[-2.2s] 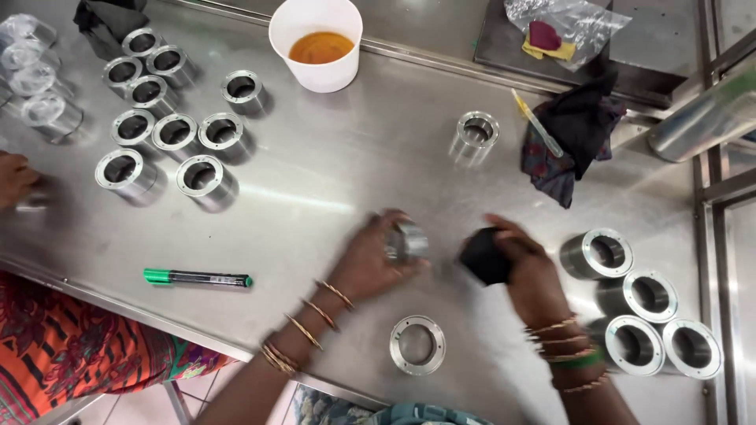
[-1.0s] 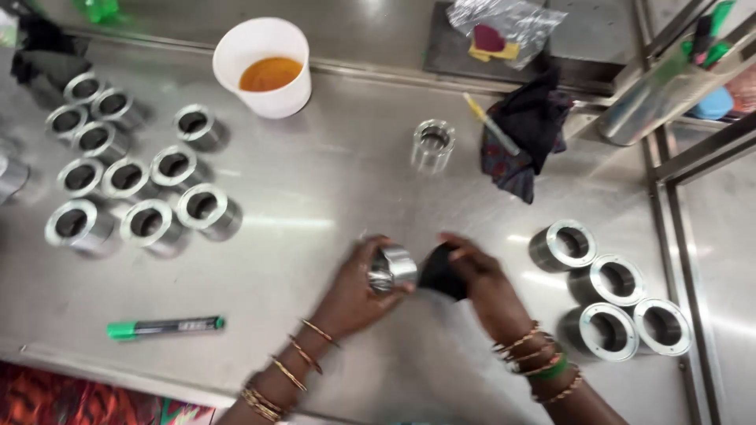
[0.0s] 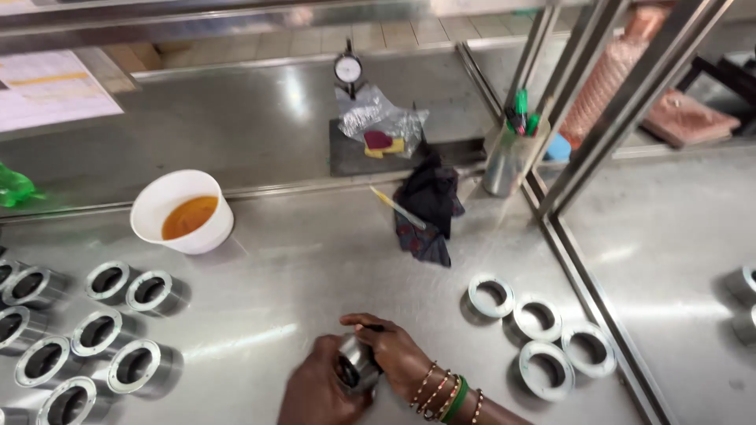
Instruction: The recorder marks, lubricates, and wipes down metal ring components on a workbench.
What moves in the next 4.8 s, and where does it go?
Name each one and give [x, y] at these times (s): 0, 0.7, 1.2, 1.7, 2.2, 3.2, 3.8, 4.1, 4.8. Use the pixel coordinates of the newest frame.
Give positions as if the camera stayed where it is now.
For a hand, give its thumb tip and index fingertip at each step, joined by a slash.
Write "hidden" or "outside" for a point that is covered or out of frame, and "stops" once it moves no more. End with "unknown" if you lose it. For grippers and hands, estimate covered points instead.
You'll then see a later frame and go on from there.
black wiping cloth: [373, 333] [455, 279] [431, 265] [411, 297] [377, 335] [386, 330] [428, 311] [559, 350] [418, 348]
metal ring: [357, 364] [258, 315] hidden hidden hidden [160, 318] stops
metal ring: [488, 297] [500, 271] [499, 270] [326, 339] [381, 358] [201, 291] stops
metal ring: [535, 320] [535, 320] [535, 320] [535, 320] [535, 320] [351, 341] [295, 357] [163, 371] [163, 371]
metal ring: [543, 371] [543, 371] [543, 371] [543, 371] [543, 371] [543, 371] [543, 371] [540, 361] [389, 343]
left hand: [354, 373]/[355, 340] [279, 340]/[259, 293] [390, 327]/[366, 278] [328, 364]/[323, 312] unknown
right hand: [356, 326]/[339, 322] [462, 262]/[453, 245] [440, 270]/[438, 238] [417, 293]/[406, 274] [366, 328]/[352, 323] [390, 309]/[378, 300] [430, 306]/[414, 301] [547, 335]/[532, 325] [409, 315]/[391, 314]

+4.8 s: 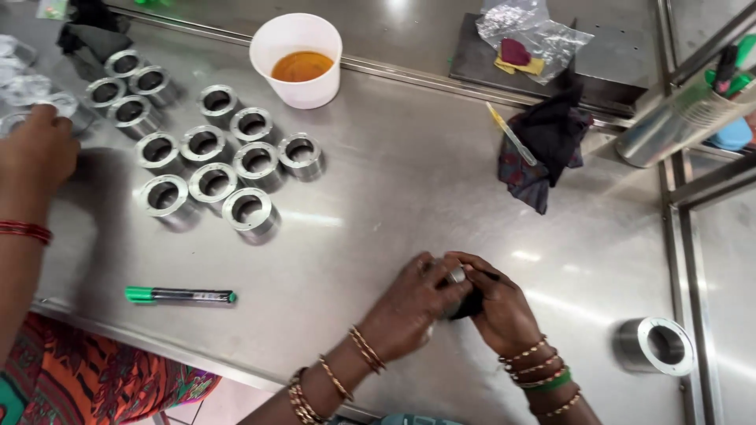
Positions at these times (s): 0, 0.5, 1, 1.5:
black wiping cloth: [468, 300] [514, 308] [599, 320] [471, 277]
metal ring: [450, 283] [467, 295] [283, 191] [283, 191]
metal ring: [657, 346] [657, 346] [595, 342] [422, 273]
left hand: [438, 316]/[455, 267] [470, 314]/[461, 264] [403, 257]/[392, 204] [419, 302]/[421, 247]
right hand: [473, 266]/[453, 258] [523, 285]/[503, 270] [604, 301]/[588, 284] [488, 256]/[473, 247]

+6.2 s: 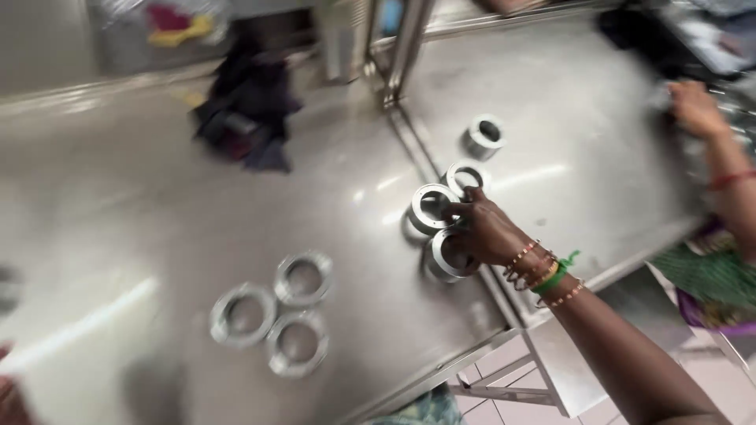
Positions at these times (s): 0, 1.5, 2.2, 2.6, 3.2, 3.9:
green and black marker: hidden outside outside outside [166, 410] [126, 363]
green marker cap: hidden hidden outside outside outside [15, 394]
metal ring: [433, 209] [245, 256] stops
metal ring: [450, 254] [272, 307] stops
metal ring: [468, 181] [300, 256] stops
metal ring: [483, 136] [318, 208] [251, 255] stops
left hand: [46, 344]/[41, 342] outside outside outside/[144, 399] outside/[203, 394] [14, 358]/[9, 368]
right hand: [450, 243]/[441, 212] [348, 212]/[315, 174] [366, 230]/[358, 208] outside/[196, 390] [181, 384]/[202, 388] [144, 351]/[165, 352]

